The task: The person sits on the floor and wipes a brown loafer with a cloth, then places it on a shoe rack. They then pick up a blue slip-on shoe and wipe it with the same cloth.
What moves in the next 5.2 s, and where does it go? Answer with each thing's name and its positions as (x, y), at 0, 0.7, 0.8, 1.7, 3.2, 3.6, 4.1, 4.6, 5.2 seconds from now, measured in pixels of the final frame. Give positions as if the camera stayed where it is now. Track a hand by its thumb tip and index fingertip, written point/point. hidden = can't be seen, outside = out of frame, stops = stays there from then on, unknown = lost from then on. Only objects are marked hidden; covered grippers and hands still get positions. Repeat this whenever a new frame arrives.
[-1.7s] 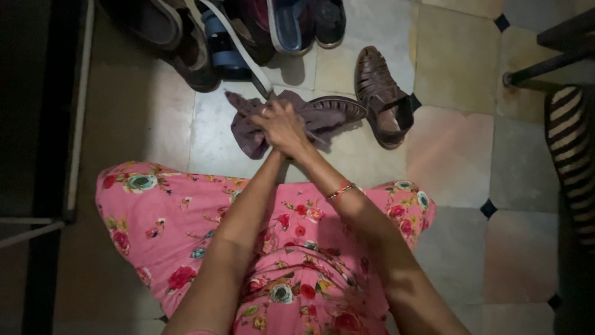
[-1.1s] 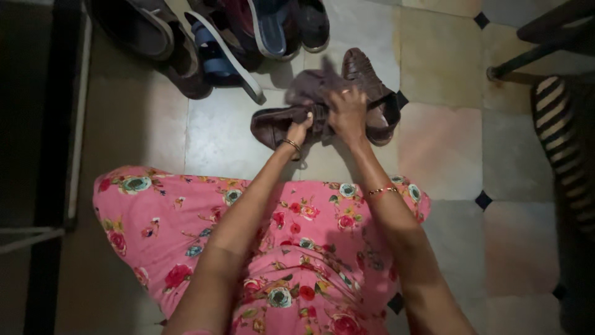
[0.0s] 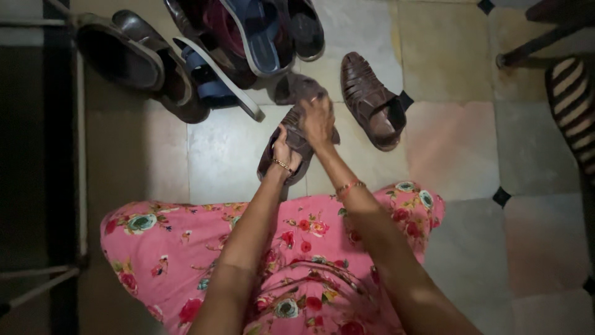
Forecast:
dark purple cloth: (303, 98) (304, 103) (305, 87) (301, 114) (306, 98) (307, 102) (313, 123) (335, 91) (312, 114)
left hand: (280, 124)/(303, 119) (276, 126)/(300, 119) (281, 125)/(303, 121) (279, 126)/(299, 119) (287, 126)/(296, 123) (279, 121)/(298, 121) (283, 119)/(300, 120) (325, 127)/(308, 137) (285, 118)/(294, 107)
right hand: (305, 114)/(304, 100) (297, 120)/(296, 102) (301, 108)/(301, 87) (302, 137)/(297, 116) (303, 112)/(301, 95) (297, 120)/(299, 107) (317, 147)/(315, 126) (327, 119)/(333, 90) (317, 138)/(310, 107)

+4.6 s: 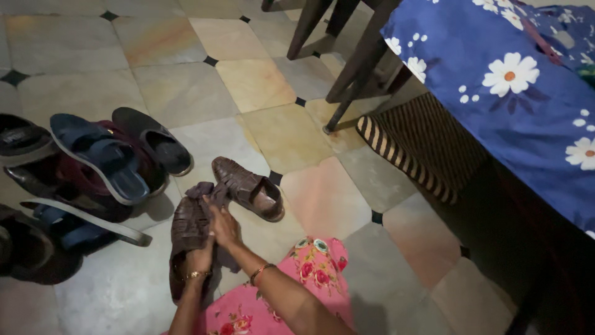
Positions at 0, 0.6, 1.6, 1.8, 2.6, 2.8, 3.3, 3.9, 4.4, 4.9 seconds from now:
brown woven leather loafer: (191, 246) (190, 255) (173, 253) (174, 257) (181, 257) (179, 258) (188, 241) (177, 237) (177, 253) (176, 246)
dark purple cloth: (209, 198) (191, 225) (167, 197) (167, 216) (171, 207) (168, 208) (194, 242) (198, 198) (190, 224) (170, 246)
left hand: (213, 231)/(202, 246) (168, 238)/(175, 225) (147, 241)/(163, 229) (148, 244)/(160, 231) (158, 244)/(162, 232) (158, 247)/(163, 234) (173, 235)/(182, 227) (197, 232)/(190, 245) (191, 242)/(177, 241) (186, 244)/(172, 239)
right hand: (211, 223)/(207, 198) (203, 243)/(186, 220) (163, 210)/(165, 197) (173, 239)/(162, 217) (175, 216)/(170, 204) (172, 220)/(169, 209) (200, 262)/(191, 241) (210, 205)/(205, 191) (180, 240)/(167, 237) (173, 271)/(150, 263)

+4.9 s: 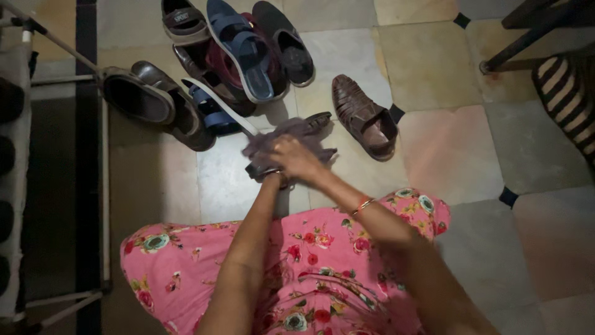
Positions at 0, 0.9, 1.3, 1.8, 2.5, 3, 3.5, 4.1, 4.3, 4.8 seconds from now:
dark purple cloth: (284, 145) (278, 153) (307, 119) (279, 156) (298, 125) (286, 146) (309, 102) (286, 115) (287, 116) (286, 136)
left hand: (297, 149)/(287, 141) (287, 150)/(279, 138) (297, 151)/(290, 140) (292, 151)/(282, 138) (299, 151)/(290, 138) (293, 150)/(279, 141) (303, 142)/(300, 148) (270, 135)/(290, 134) (269, 136)/(289, 135) (274, 145)/(288, 136)
right hand: (282, 168)/(266, 154) (278, 177)/(258, 166) (308, 140)/(292, 127) (273, 179)/(256, 173) (291, 143)/(279, 133) (281, 172)/(271, 161) (319, 123)/(308, 94) (293, 118)/(292, 104) (290, 120)/(288, 106) (292, 166)/(281, 148)

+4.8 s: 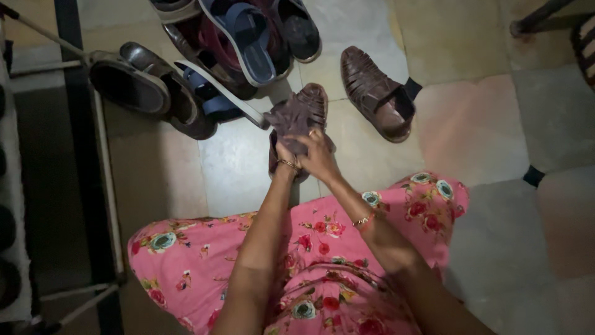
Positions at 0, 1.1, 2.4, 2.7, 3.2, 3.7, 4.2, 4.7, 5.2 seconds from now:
brown woven leather loafer: (298, 133) (300, 129) (297, 132) (298, 127) (303, 133) (302, 138) (310, 133) stops
dark purple cloth: (294, 122) (313, 132) (306, 99) (306, 101) (318, 136) (291, 106) (305, 127) (300, 97) (307, 123)
left hand: (281, 130)/(296, 119) (280, 121)/(303, 118) (292, 123)/(301, 120) (293, 121)/(302, 119) (298, 125)/(313, 126) (290, 122)/(306, 121) (290, 118)/(307, 111) (288, 119)/(304, 111) (285, 116)/(304, 115)
right hand: (301, 154)/(289, 135) (312, 157)/(315, 129) (315, 113)/(308, 84) (317, 108)/(317, 84) (317, 158)/(320, 135) (295, 108)/(296, 92) (308, 150)/(304, 130) (308, 108)/(309, 100) (308, 148)/(308, 137)

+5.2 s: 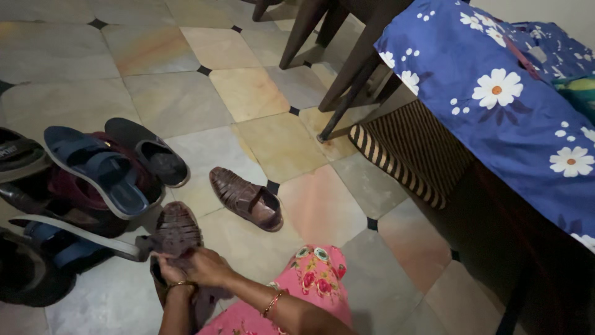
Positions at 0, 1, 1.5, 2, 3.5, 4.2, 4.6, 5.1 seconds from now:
brown woven leather loafer: (180, 254) (179, 255) (176, 261) (178, 259) (178, 256) (176, 260) (180, 258) (194, 263)
dark purple cloth: (174, 248) (179, 249) (160, 225) (163, 243) (169, 235) (177, 218) (191, 227) (214, 234)
left hand: (147, 249)/(169, 242) (153, 248)/(172, 234) (148, 253)/(171, 240) (150, 257)/(168, 240) (146, 254)/(167, 236) (155, 251)/(172, 242) (190, 240)/(183, 245) (225, 263)/(206, 275)
right hand: (181, 273)/(178, 262) (185, 260)/(186, 253) (165, 231)/(164, 224) (170, 261)/(167, 254) (165, 264)/(168, 257) (177, 231)/(182, 221) (196, 238)/(197, 230) (218, 235)/(217, 222)

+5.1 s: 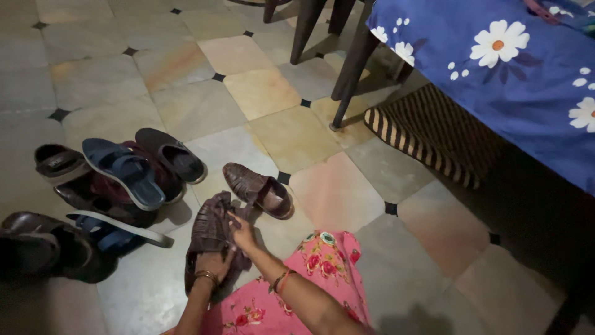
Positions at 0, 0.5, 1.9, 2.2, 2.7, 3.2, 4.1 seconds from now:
dark purple cloth: (224, 219) (215, 221) (205, 227) (200, 234) (193, 207) (203, 215) (198, 215)
left hand: (235, 245)/(221, 257) (195, 226)/(211, 220) (201, 227)/(212, 226) (199, 229)/(209, 223) (206, 228)/(213, 247) (210, 224)/(216, 243) (228, 240)/(221, 248)
right hand: (227, 220)/(226, 209) (221, 237)/(217, 218) (217, 257)/(218, 252) (212, 260)/(214, 255) (199, 201)/(197, 198) (215, 225)/(214, 220) (207, 219)/(195, 213)

